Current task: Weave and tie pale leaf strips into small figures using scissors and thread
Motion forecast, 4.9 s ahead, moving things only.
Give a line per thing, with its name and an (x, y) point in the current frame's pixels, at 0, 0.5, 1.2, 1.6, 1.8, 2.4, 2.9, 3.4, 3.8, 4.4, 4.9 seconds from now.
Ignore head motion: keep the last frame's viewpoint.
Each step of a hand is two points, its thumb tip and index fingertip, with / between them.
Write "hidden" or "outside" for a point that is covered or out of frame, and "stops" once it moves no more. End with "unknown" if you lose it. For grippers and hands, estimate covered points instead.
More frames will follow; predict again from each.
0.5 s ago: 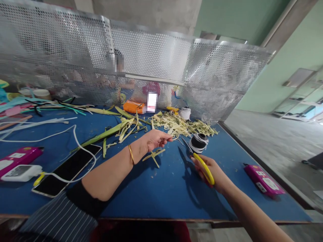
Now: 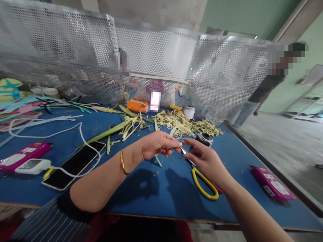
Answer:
woven pale leaf figure: (157, 158) (157, 158) (157, 158) (157, 158) (157, 158) (157, 158) (156, 150) (150, 142) (150, 139) (151, 141) (151, 142)
piece of white thread: (177, 150) (174, 161) (166, 162) stops
left hand: (182, 145)/(179, 149) (156, 139)/(157, 142) (163, 146)/(162, 148) (163, 145)/(163, 149) (163, 145)/(161, 150) (158, 136)/(156, 144) (159, 154)/(159, 150) (162, 136)/(160, 142) (157, 141)/(162, 138) (159, 144)/(163, 141) (159, 147)/(164, 143)
right hand: (184, 155)/(181, 144) (188, 157)/(185, 160) (162, 146)/(160, 147) (165, 147)/(162, 144) (166, 149)/(160, 147) (170, 144)/(167, 148) (165, 150)/(164, 153) (165, 135)/(167, 137) (164, 134)/(165, 136) (164, 137)/(164, 139) (160, 142)/(162, 146)

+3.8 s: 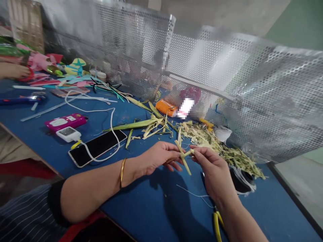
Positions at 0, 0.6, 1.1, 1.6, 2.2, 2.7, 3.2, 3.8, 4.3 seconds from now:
woven pale leaf figure: (183, 155) (184, 157) (185, 159) (186, 162) (184, 158) (188, 162) (193, 160) (189, 158) (185, 158)
left hand: (184, 155)/(189, 154) (185, 160)/(189, 157) (184, 163)/(190, 161) (187, 165)/(189, 167) (186, 159)/(186, 164) (184, 168)/(185, 174) (192, 161)/(189, 157) (190, 160)/(186, 155) (187, 159)/(183, 158)
right hand: (195, 151)/(194, 153) (193, 154)/(192, 156) (187, 159)/(188, 164) (186, 160)/(189, 165) (191, 163)/(182, 167) (186, 161)/(187, 160) (189, 155)/(192, 157) (189, 156)/(192, 158) (185, 159)/(185, 158)

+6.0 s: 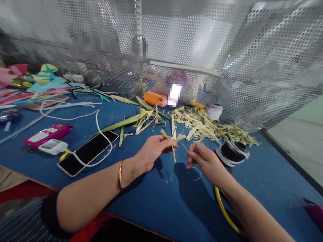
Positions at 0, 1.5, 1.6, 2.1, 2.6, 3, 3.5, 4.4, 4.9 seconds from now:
woven pale leaf figure: (173, 142) (179, 153) (179, 154) (176, 156) (181, 161) (185, 167) (176, 144) (186, 163) (176, 144)
piece of white thread: (192, 163) hidden hidden hidden (186, 177) (183, 164) (180, 150) (179, 151) (178, 152)
left hand: (176, 141)/(176, 144) (182, 149)/(181, 151) (183, 151)/(182, 153) (182, 152)/(181, 154) (189, 164)/(186, 161) (192, 170)/(186, 165) (180, 144)/(175, 142) (192, 164)/(186, 160) (178, 144)/(176, 143)
right hand: (188, 151)/(190, 157) (188, 151)/(185, 157) (187, 151)/(185, 158) (186, 154)/(181, 156) (183, 155)/(187, 161) (184, 157)/(189, 164) (184, 152)/(182, 158) (186, 151)/(187, 157) (183, 155)/(179, 160)

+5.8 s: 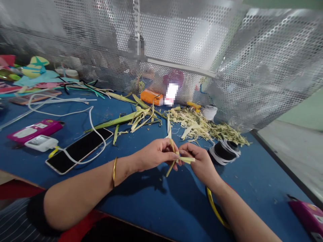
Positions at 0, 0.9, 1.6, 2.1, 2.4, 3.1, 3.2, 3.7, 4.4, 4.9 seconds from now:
woven pale leaf figure: (178, 158) (177, 155) (168, 176) (164, 174) (165, 175) (165, 178) (165, 178) (164, 181) (165, 180) (166, 178)
piece of white thread: hidden hidden hidden (163, 168) hidden hidden hidden hidden (170, 168) (169, 167)
left hand: (181, 155)/(177, 154) (172, 154)/(173, 155) (170, 169)/(170, 171) (161, 162)/(158, 164) (166, 162)/(162, 166) (175, 161)/(165, 165) (175, 161)/(166, 166) (168, 173)/(171, 171) (172, 169)/(169, 169) (172, 164)/(168, 164)
right hand: (179, 150)/(179, 157) (182, 151)/(182, 158) (177, 163)/(171, 167) (175, 167)/(170, 172) (173, 169)/(173, 178) (172, 170)/(171, 179) (171, 171)/(170, 178) (171, 165)/(173, 173) (174, 163)/(172, 162) (170, 167)/(172, 171)

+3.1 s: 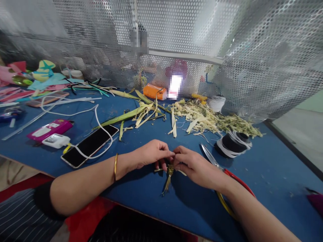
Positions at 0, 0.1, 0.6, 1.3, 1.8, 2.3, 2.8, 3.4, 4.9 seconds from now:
woven pale leaf figure: (170, 171) (170, 170) (169, 173) (171, 172) (171, 171) (171, 168) (173, 167) (172, 166) (170, 158)
piece of white thread: hidden hidden hidden (175, 161) (174, 160) (173, 156) (173, 157) (173, 157) (175, 153)
left hand: (180, 154)/(170, 158) (179, 154)/(171, 159) (174, 166)/(177, 164) (177, 162)/(174, 162) (177, 157)/(173, 157) (176, 159)/(174, 156) (176, 158)/(174, 156) (169, 153)/(174, 154) (166, 146)/(165, 150)
right hand: (177, 163)/(176, 171) (176, 163)/(176, 171) (176, 158)/(178, 166) (179, 156)/(177, 155) (176, 160)/(177, 164) (176, 162)/(177, 166) (173, 162)/(172, 153) (175, 161)/(174, 155) (186, 158)/(187, 161)

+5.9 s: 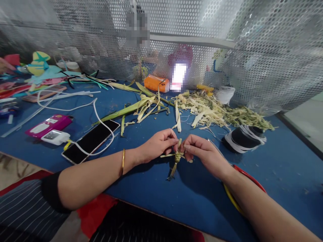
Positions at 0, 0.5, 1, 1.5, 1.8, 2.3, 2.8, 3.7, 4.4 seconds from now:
piece of white thread: (182, 149) (180, 149) (181, 147) (179, 142) (178, 145) (181, 148) (180, 150) hidden hidden
left hand: (181, 141)/(176, 143) (180, 146)/(177, 149) (181, 148)/(181, 150) (182, 150)/(180, 152) (181, 147)/(180, 150) (183, 144)/(180, 146) (182, 148)/(179, 146) (175, 146)/(178, 147) (174, 143)/(178, 147)
right hand: (183, 145)/(186, 151) (181, 148)/(186, 155) (180, 146)/(185, 153) (183, 141)/(181, 141) (179, 150)/(180, 152) (182, 147)/(184, 152) (182, 153)/(184, 157) (181, 152)/(177, 145) (182, 147)/(177, 146)

